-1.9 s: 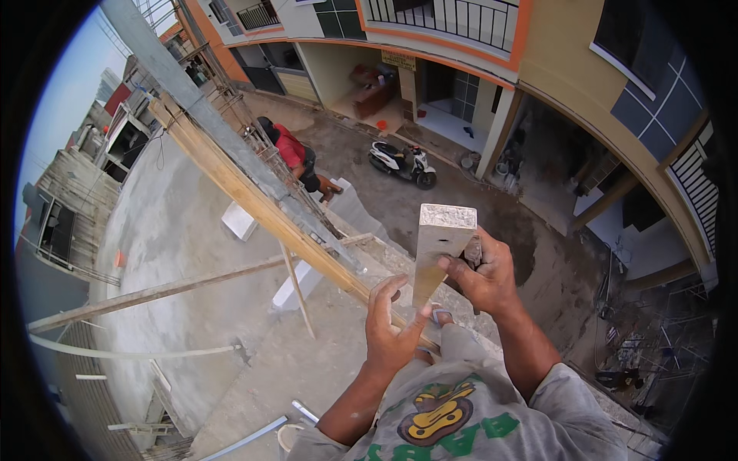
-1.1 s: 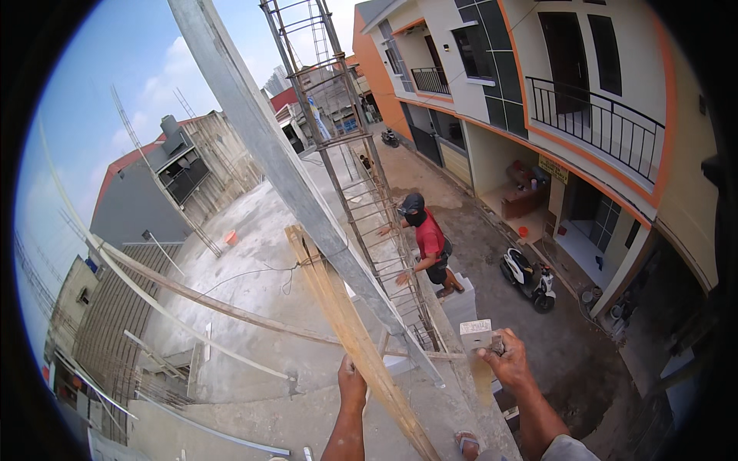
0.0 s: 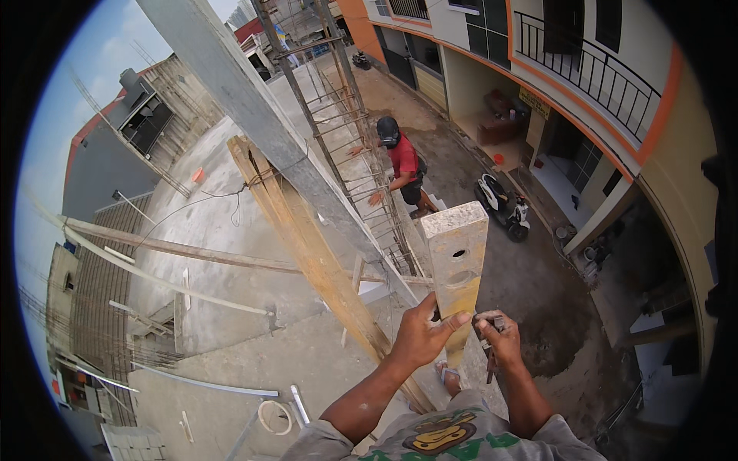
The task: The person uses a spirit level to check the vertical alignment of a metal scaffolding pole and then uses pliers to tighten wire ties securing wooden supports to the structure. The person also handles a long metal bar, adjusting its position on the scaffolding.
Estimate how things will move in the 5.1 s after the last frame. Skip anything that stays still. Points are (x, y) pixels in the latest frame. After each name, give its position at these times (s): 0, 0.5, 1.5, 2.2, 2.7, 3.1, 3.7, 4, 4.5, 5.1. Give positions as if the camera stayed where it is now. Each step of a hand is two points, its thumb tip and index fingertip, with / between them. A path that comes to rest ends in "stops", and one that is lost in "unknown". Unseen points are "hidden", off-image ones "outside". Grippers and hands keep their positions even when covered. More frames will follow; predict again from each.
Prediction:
yellow spirit level: (458, 288) (483, 324) (505, 167) outside hidden hidden hidden hidden hidden hidden
metal pliers: (492, 352) (486, 371) (526, 205) (440, 59) outside outside outside outside outside outside
long gray metal bar: (259, 121) (259, 121) (259, 121) (259, 121) outside outside outside outside outside outside
left hand: (467, 316)/(457, 295) (478, 338)/(478, 317) (458, 346)/(456, 310) (381, 174)/(344, 136) (223, 29)/(210, 40) (246, 31)/(239, 34) (247, 33)/(241, 29) (245, 32)/(242, 26) (259, 38)/(250, 31) (248, 32)/(245, 28)
right hand: (478, 325)/(478, 319) (484, 330)/(471, 346) (519, 155)/(509, 137) outside outside outside outside stops

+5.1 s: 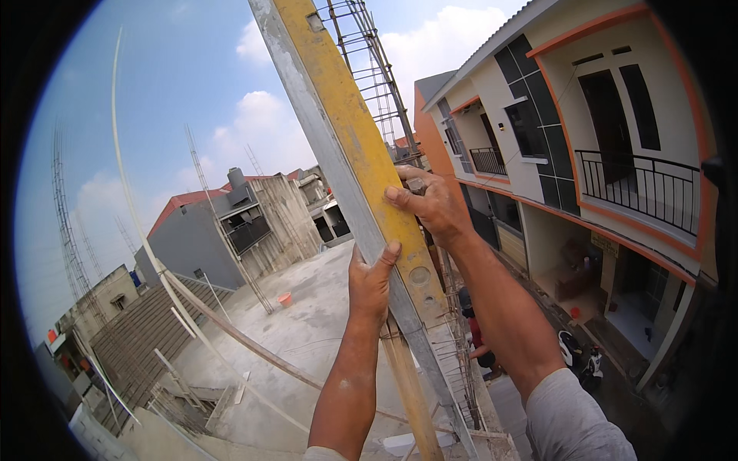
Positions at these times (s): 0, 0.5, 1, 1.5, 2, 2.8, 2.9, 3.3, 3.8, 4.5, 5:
yellow spirit level: (334, 81) (358, 144) (383, 180) stops
metal pliers: (420, 198) (432, 224) (480, 305) (503, 412) outside outside outside outside outside outside (470, 398)
long gray metal bar: (349, 196) (369, 236) (388, 286) (388, 286) (388, 286) (394, 269) (394, 268) (390, 265) (389, 267) stops
left hand: (394, 243)/(385, 229) (390, 270)/(375, 260) (362, 373)/(349, 354) (374, 340)/(372, 315) (379, 322)/(415, 308) (451, 385)/(454, 389) (452, 387)/(454, 391) (455, 387)/(453, 391) (455, 389)/(449, 393) (452, 384)/(448, 387) (451, 377)/(451, 380)
right hand: (387, 195)/(387, 178) (390, 196)/(401, 177) (447, 282)/(449, 261) (485, 382)/(483, 386) outside outside outside outside outside outside (457, 401)/(462, 397)

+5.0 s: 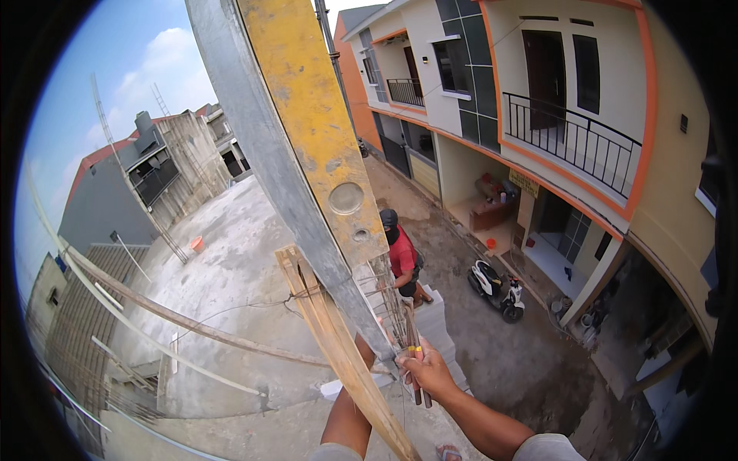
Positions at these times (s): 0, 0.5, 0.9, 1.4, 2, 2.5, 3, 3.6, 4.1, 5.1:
metal pliers: (414, 352) (400, 330) (399, 329) (400, 330) (401, 330) (401, 330) (401, 330) (404, 207) (411, 148) (447, 318)
long gray metal bar: (292, 202) (296, 207) (295, 207) (288, 205) (286, 206) (288, 207) (280, 208) (273, 204) (288, 206) (273, 210)
left hand: (384, 323)/(384, 326) (382, 319)/(384, 322) (379, 322)/(385, 323) (382, 326)/(383, 330) (377, 328)/(376, 331) (384, 329)/(384, 329) (379, 329)/(379, 329) (377, 317)/(381, 330) (377, 316)/(381, 332) (369, 319)/(373, 332)
right hand: (400, 356)/(404, 349) (386, 328)/(394, 326) (385, 330)/(395, 332) (386, 331)/(396, 329) (385, 332)/(397, 335) (386, 331)/(397, 333) (385, 332)/(396, 334) (409, 251)/(409, 236) (368, 188)/(388, 166) (433, 313)/(432, 312)

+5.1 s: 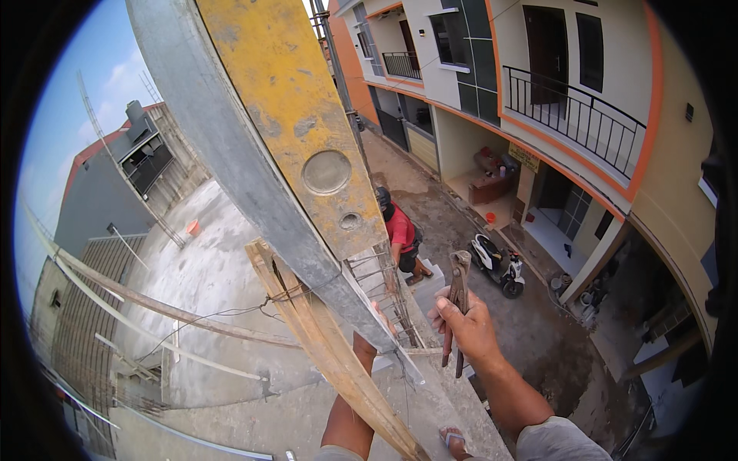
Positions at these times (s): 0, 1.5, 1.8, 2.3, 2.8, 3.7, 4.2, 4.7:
metal pliers: (455, 309) (452, 367) (413, 338) (406, 335) stops
left hand: (367, 304)/(373, 318) (364, 302)/(374, 321) (387, 319)/(384, 309) (369, 310)/(375, 309) (372, 304)/(375, 313) (388, 319)/(374, 299) stops
right hand: (440, 304)/(438, 301) (433, 362)/(440, 362) (394, 321)/(402, 327) (387, 322)/(394, 327) stops

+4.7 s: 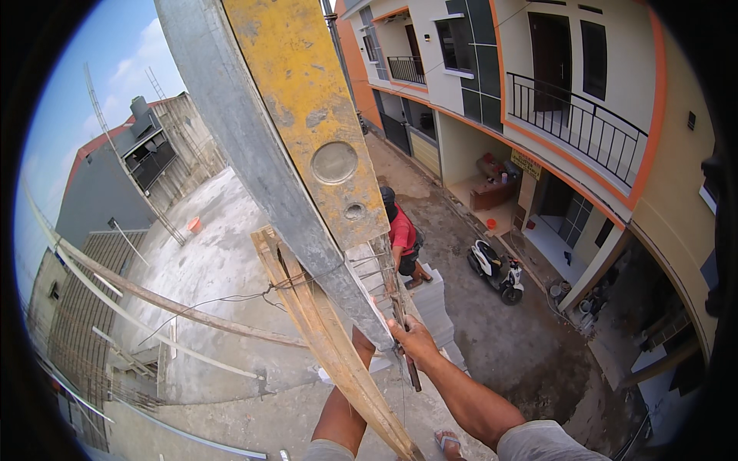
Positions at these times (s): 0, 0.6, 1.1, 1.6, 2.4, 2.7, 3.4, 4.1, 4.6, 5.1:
metal pliers: (405, 332) (404, 332) (404, 331) (404, 331) (405, 332) (404, 333) (404, 333) (406, 336) (438, 373) (429, 374)
long gray metal bar: (271, 184) (272, 185) (272, 185) (273, 185) (270, 184) (272, 185) (273, 184) (271, 181) (253, 192) (273, 190)
left hand: (383, 317)/(373, 298) (383, 319)/(370, 301) (388, 319)/(372, 296) (381, 314)/(374, 299) (380, 302)/(379, 314) (381, 304)/(380, 313) (381, 303)/(377, 316) stops
right hand: (388, 321)/(394, 331) (387, 322)/(393, 330) (388, 320)/(394, 330) (387, 321)/(394, 330) (387, 320)/(395, 330) (387, 320)/(393, 329) (387, 320)/(394, 329) (388, 321)/(394, 329) (424, 384)/(425, 383) (430, 393)/(436, 371)

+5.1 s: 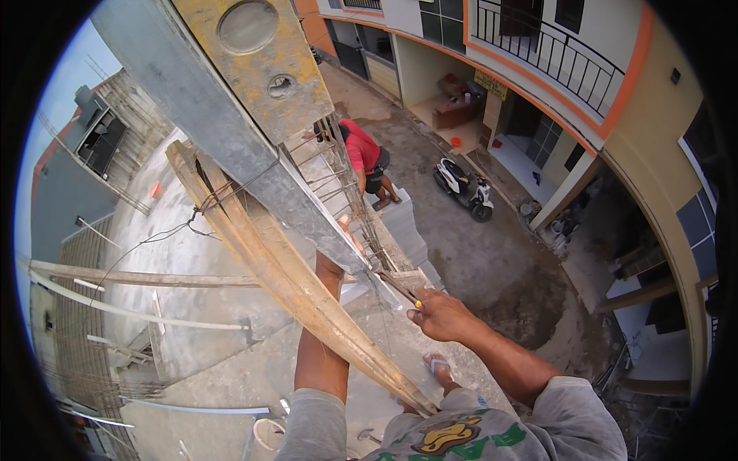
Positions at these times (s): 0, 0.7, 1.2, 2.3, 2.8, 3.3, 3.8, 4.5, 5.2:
metal pliers: (408, 296) (420, 278) (412, 293) (400, 311) (413, 297) (405, 306) (395, 315) (394, 315) (422, 334)
long gray metal bar: (213, 121) (249, 103) (256, 87) (236, 100) (238, 106) (224, 108) (206, 118) (224, 94) (219, 103)
right hand: (413, 317)/(415, 292) (418, 309)/(413, 268) (410, 312)/(407, 275) (394, 327)/(400, 315) (407, 306)/(409, 315) (402, 308)/(390, 320) (399, 317)/(374, 322) (395, 318)/(373, 321) (410, 344)/(418, 349)

